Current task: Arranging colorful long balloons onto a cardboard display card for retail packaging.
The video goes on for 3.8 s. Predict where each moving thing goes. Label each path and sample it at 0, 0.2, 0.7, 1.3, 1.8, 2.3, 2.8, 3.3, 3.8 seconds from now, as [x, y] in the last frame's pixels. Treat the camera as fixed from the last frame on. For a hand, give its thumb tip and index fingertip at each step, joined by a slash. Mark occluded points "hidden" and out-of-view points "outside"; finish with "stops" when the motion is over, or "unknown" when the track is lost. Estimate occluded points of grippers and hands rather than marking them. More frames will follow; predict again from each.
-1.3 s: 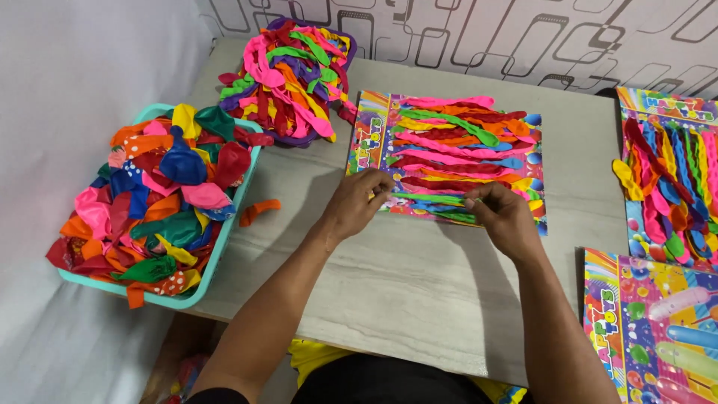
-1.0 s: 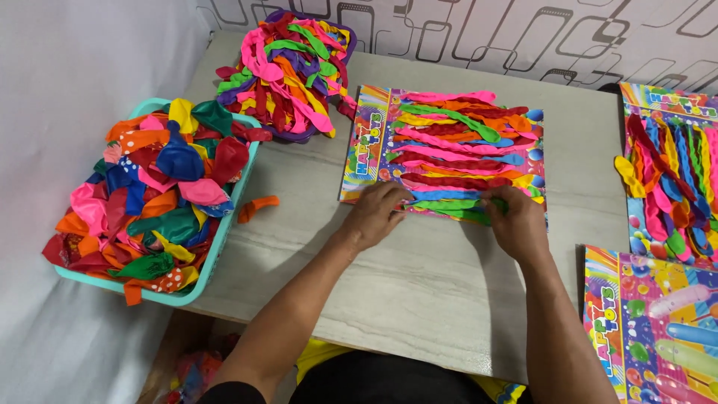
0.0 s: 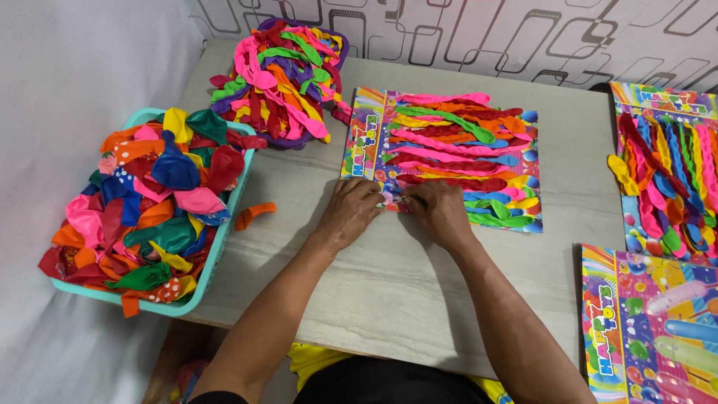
green long twisted balloon: [467, 204] [467, 205] [471, 205] [468, 206] [466, 204] [457, 208] [462, 207] [464, 214] [442, 210]
left hand: [380, 209]/[382, 203] [384, 211]/[385, 204] [393, 211]/[388, 210] [394, 212]/[389, 210] [392, 215]/[389, 211] [387, 220]/[396, 213] [387, 221]/[399, 214] [386, 220]/[395, 212] [386, 221]/[385, 193]
right hand: [409, 199]/[405, 197] [406, 199]/[403, 194] [414, 205]/[412, 207] [410, 210]/[411, 210] [409, 210]/[407, 199] [512, 202]/[518, 196] [509, 201]/[511, 197] [522, 212]/[525, 209] [474, 204]/[486, 174]

